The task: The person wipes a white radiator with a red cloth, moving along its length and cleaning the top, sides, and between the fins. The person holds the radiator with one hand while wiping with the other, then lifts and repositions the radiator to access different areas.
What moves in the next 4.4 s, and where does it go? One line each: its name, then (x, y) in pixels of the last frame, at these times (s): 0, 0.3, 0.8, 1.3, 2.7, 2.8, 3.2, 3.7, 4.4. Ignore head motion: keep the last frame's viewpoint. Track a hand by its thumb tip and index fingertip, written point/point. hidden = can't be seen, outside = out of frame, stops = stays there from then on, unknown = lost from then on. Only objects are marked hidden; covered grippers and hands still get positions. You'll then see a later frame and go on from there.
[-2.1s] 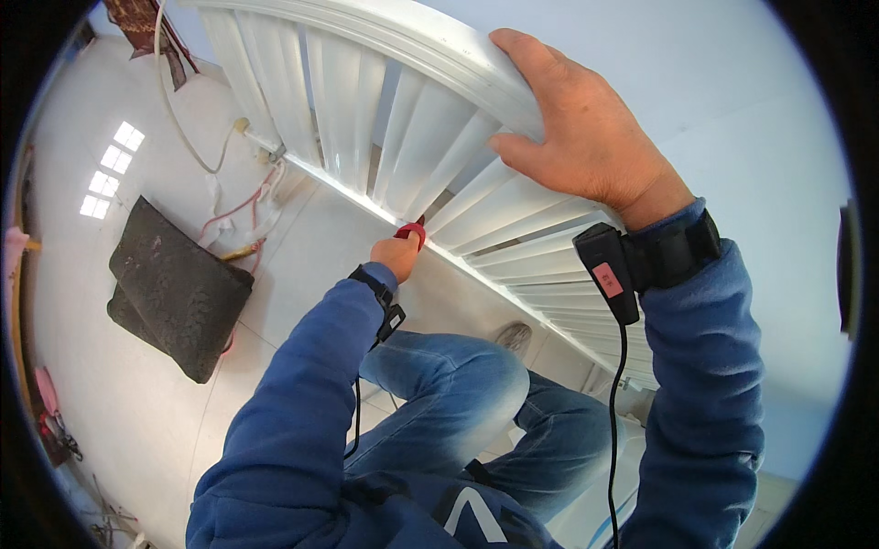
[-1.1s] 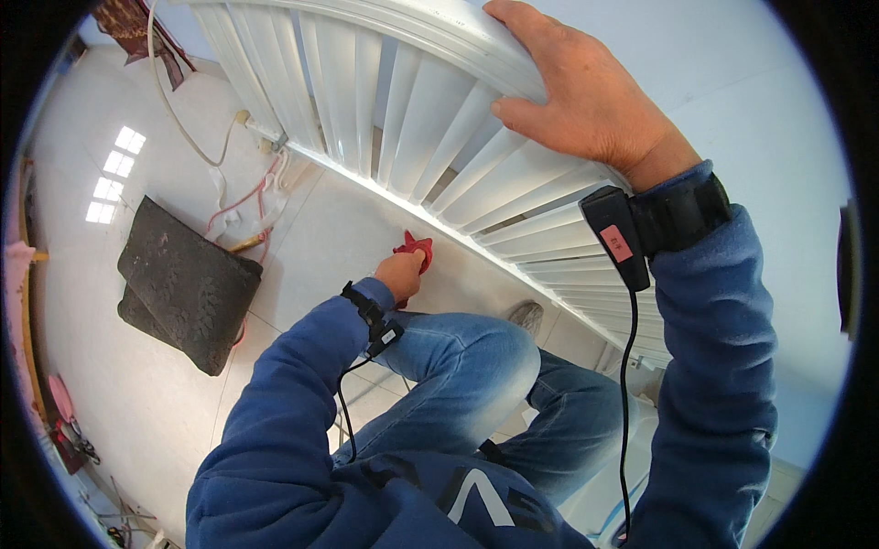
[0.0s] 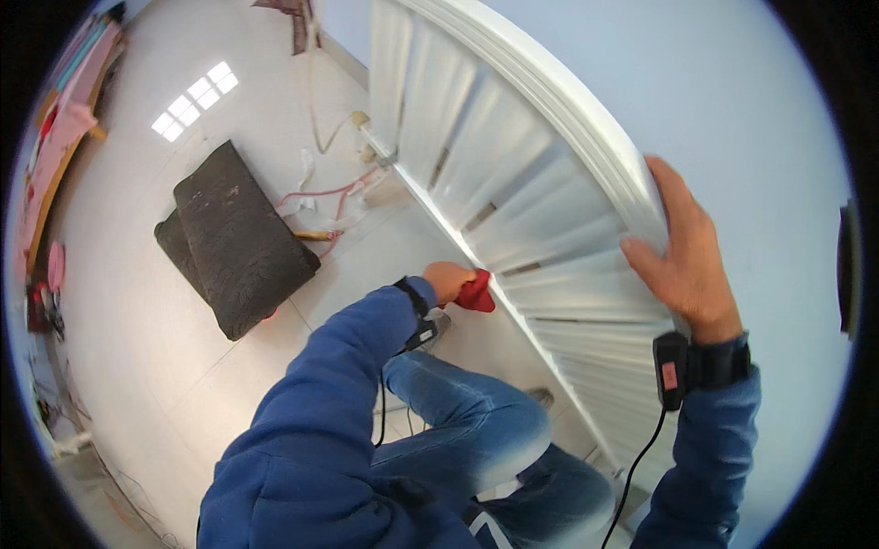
red cloth: (475, 291) (376, 205) (393, 192) (375, 209) (372, 136) (368, 139) (367, 149) (370, 142) (373, 144)
left hand: (466, 287)/(466, 290) (384, 224)/(382, 218) (423, 208)/(418, 199) (382, 215)/(378, 210) (367, 142)/(375, 139) (364, 151)/(370, 146) (365, 159)/(366, 153) (371, 157)/(372, 149) (380, 163)/(376, 155)
right hand: (639, 238)/(652, 162) (639, 253)/(652, 166) (649, 268)/(656, 166) (641, 260)/(656, 162) (644, 286)/(664, 188) (645, 289)/(664, 193) (646, 284)/(664, 186) (640, 273)/(664, 180) (643, 274)/(667, 181)

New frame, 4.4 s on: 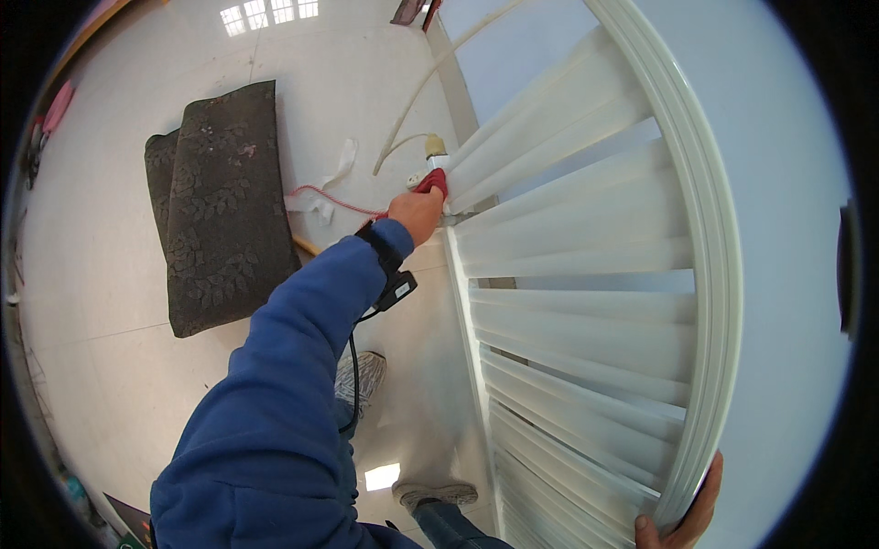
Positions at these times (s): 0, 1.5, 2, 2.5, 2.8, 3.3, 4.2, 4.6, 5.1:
red cloth: (433, 184) (433, 169) (445, 207) (417, 174) (429, 170) (429, 170) (439, 215) (415, 213) (421, 209)
left hand: (429, 210)/(429, 198) (432, 196)/(426, 189) (439, 233)/(436, 225) (416, 197)/(414, 189) (418, 183)/(430, 170) (426, 185)/(442, 175) (422, 226)/(433, 224) (411, 185)/(415, 176) (427, 188)/(426, 193)

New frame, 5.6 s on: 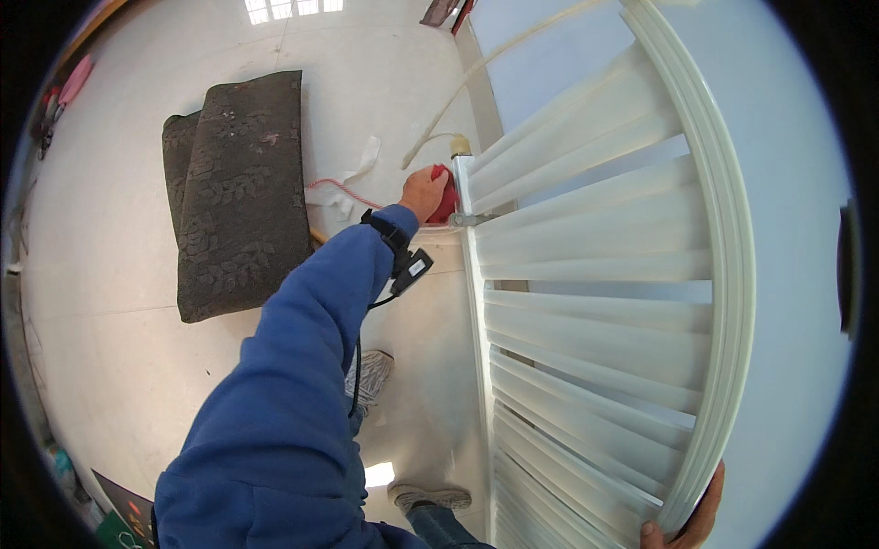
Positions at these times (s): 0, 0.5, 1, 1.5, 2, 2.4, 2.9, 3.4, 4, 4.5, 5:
red cloth: (444, 196) (443, 185) (436, 190) (447, 197) (448, 192) (455, 201) (449, 186) (444, 157) (451, 167) (457, 159) (462, 191)
left hand: (452, 179)/(450, 187) (447, 181)/(447, 177) (441, 179)/(446, 178) (454, 180)/(457, 181) (451, 161)/(455, 173) (458, 188)/(452, 193) (462, 193)/(449, 194) (471, 174)/(458, 175) (458, 180)/(453, 178) (463, 171)/(455, 170) (460, 193)/(461, 190)

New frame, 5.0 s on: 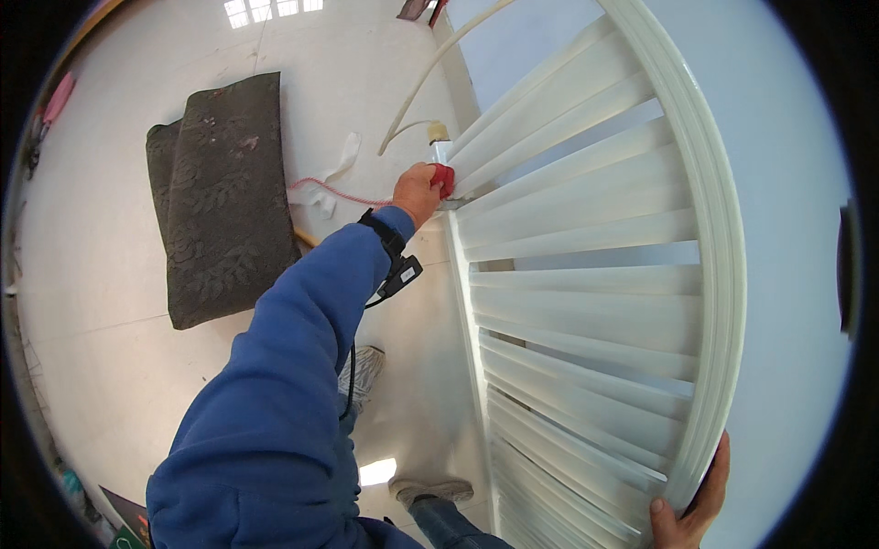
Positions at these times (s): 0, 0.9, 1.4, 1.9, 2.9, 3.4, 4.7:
red cloth: (442, 180) (424, 221) (463, 294) (441, 275) (460, 269) (464, 338) (453, 272)
left hand: (440, 182)/(441, 179) (423, 222)/(426, 218) (460, 292)/(453, 291) (460, 304)/(449, 301) (457, 268)/(460, 260) (459, 320)/(462, 315) (452, 279)/(454, 274)
right hand: (657, 498)/(715, 432) (663, 503)/(720, 425) (663, 496)/(722, 416) (663, 494)/(724, 417) stops

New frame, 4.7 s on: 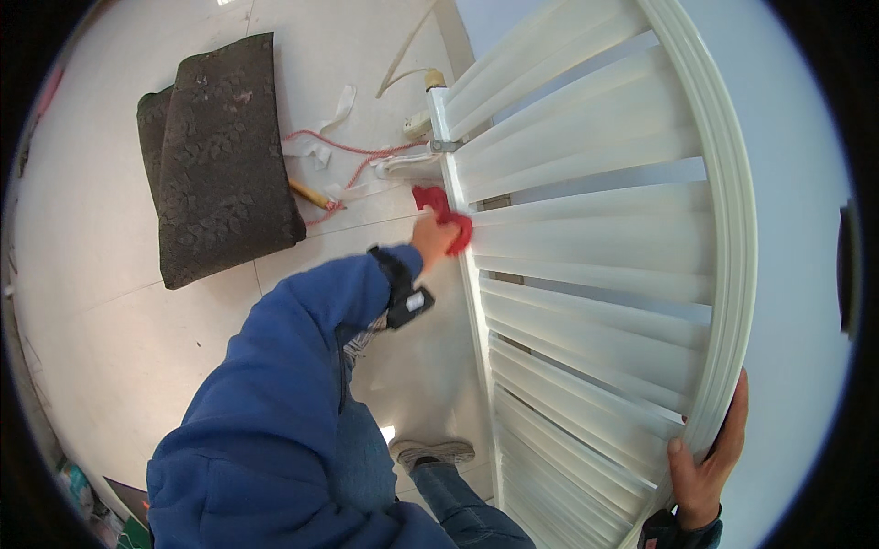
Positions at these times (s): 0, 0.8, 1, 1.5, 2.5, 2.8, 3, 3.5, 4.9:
red cloth: (450, 221) (438, 177) (442, 192) (449, 194) (450, 245) (471, 382) (463, 279) (418, 96) (426, 138)
left hand: (449, 229)/(451, 224) (438, 175)/(442, 169) (443, 196)/(449, 189) (443, 190)/(449, 187) (447, 251)/(456, 250) (467, 346)/(470, 350) (458, 267)/(463, 272) (432, 112)/(437, 99) (421, 143)/(427, 142)

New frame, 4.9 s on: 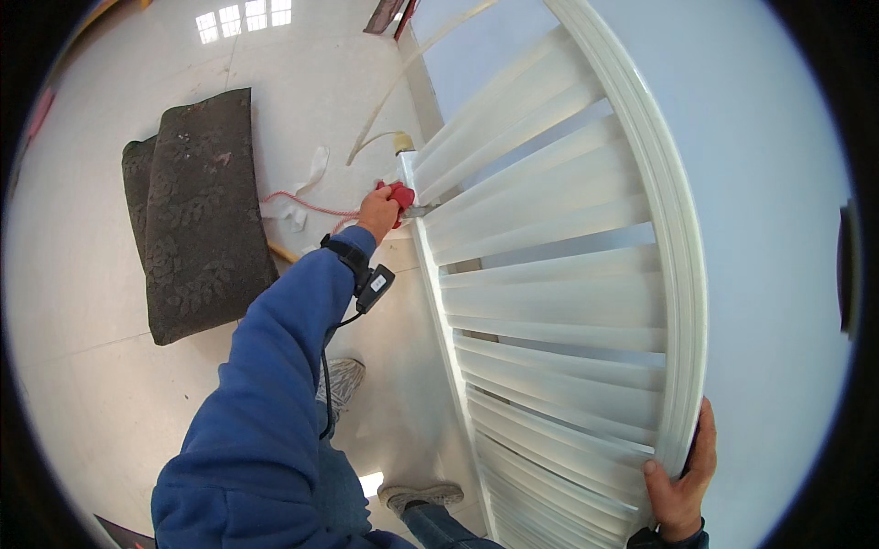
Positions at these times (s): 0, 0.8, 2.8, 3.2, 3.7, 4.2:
red cloth: (398, 198) (419, 216) (466, 546) outside (650, 513) (663, 234)
left hand: (393, 203)/(400, 202) (411, 207)/(426, 204) (496, 535)/(497, 529) (577, 480)/(619, 456) (587, 495)/(645, 485) (560, 397)/(582, 354)
right hand: (654, 472)/(701, 395) (630, 467)/(692, 397) outside/(492, 528) outside (633, 525)/(646, 519) (674, 197)/(671, 171)

